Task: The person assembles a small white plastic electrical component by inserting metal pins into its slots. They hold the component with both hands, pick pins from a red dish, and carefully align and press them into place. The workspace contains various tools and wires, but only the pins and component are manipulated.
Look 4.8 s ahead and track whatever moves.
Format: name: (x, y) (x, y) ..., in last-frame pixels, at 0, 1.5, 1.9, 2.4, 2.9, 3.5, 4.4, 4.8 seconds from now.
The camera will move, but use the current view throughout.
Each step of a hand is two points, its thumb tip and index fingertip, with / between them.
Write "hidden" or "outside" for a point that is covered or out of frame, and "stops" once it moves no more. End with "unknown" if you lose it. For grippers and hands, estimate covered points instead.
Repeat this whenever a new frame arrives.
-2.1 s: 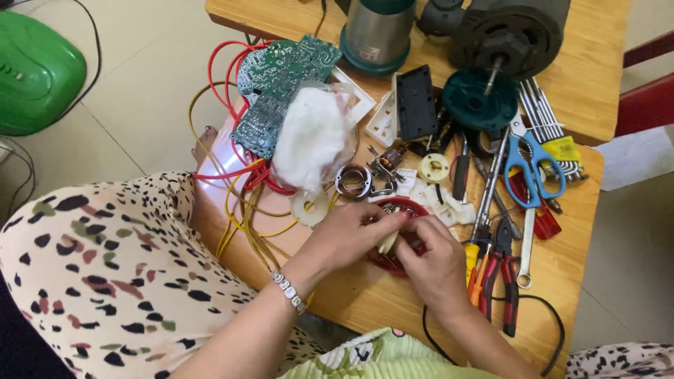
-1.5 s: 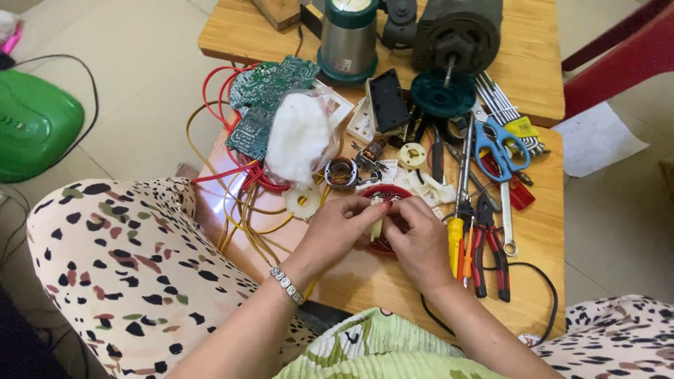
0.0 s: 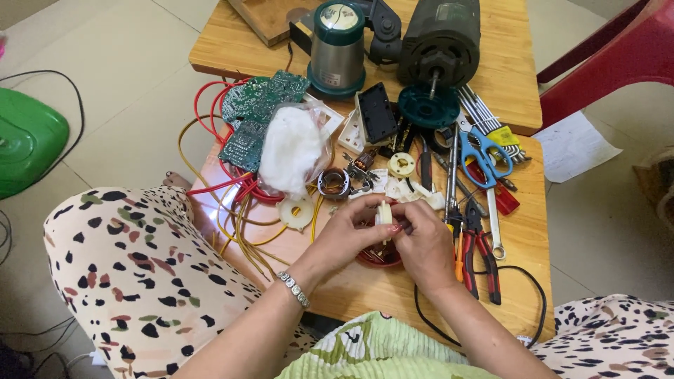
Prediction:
round cream plastic component: (384, 216) (378, 223) (375, 230) (375, 228) (379, 217) (376, 198) (369, 182) (372, 183)
left hand: (396, 232)/(389, 200) (380, 199)/(381, 200) (380, 208)/(378, 220) (382, 208)/(377, 215) (388, 217)/(380, 201) (392, 215)/(380, 171) (369, 191)/(357, 163) (379, 200)/(360, 163)
right hand: (391, 222)/(390, 214) (382, 221)/(384, 216) (381, 221)/(383, 217) (381, 220)/(383, 216) (387, 220)/(386, 211) (390, 206)/(391, 205) (404, 189)/(404, 180) (401, 190)/(402, 182)

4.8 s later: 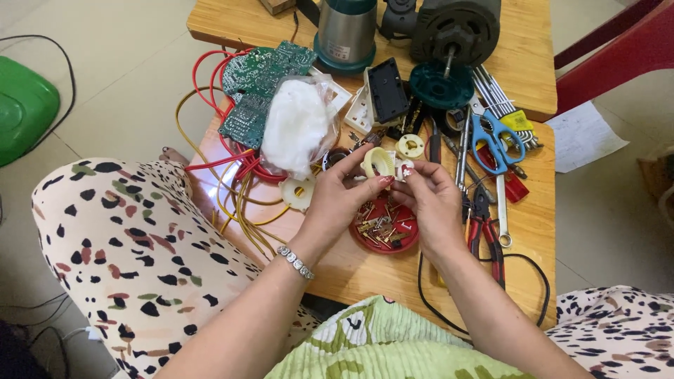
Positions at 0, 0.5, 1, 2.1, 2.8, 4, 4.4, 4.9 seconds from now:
small white cotton wad: (406, 167) (403, 173) (388, 169) (390, 169) (394, 181) (388, 184) stops
left hand: (387, 182)/(367, 144) (379, 182)/(367, 139) (365, 173)/(363, 144) (370, 174)/(362, 151) (371, 182)/(365, 151) (380, 187)/(373, 155) (374, 190)/(370, 158) (372, 189)/(368, 155)
right hand: (408, 173)/(409, 165) (402, 179)/(403, 165) (394, 177)/(392, 165) (396, 177)/(393, 169) (393, 185)/(394, 174) (393, 187)/(394, 178) (393, 185)/(391, 176) (388, 189)/(390, 176)

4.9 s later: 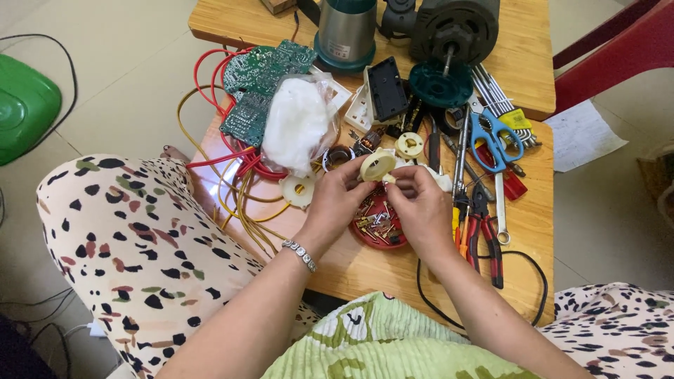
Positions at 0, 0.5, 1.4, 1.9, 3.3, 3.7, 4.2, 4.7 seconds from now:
left hand: (374, 188)/(371, 154) (373, 189)/(374, 157) (374, 191)/(376, 162) stops

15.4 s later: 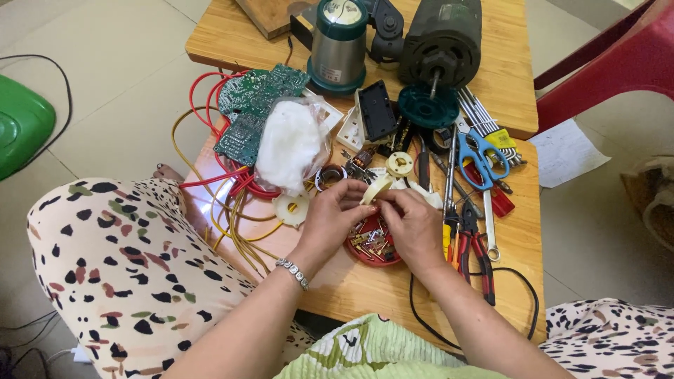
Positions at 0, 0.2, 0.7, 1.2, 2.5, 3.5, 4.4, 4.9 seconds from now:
right hand: (385, 203)/(377, 199) (383, 205)/(377, 202) (384, 205)/(379, 203) (380, 208)/(377, 207) (378, 211)/(377, 217) (379, 205)/(378, 207) stops

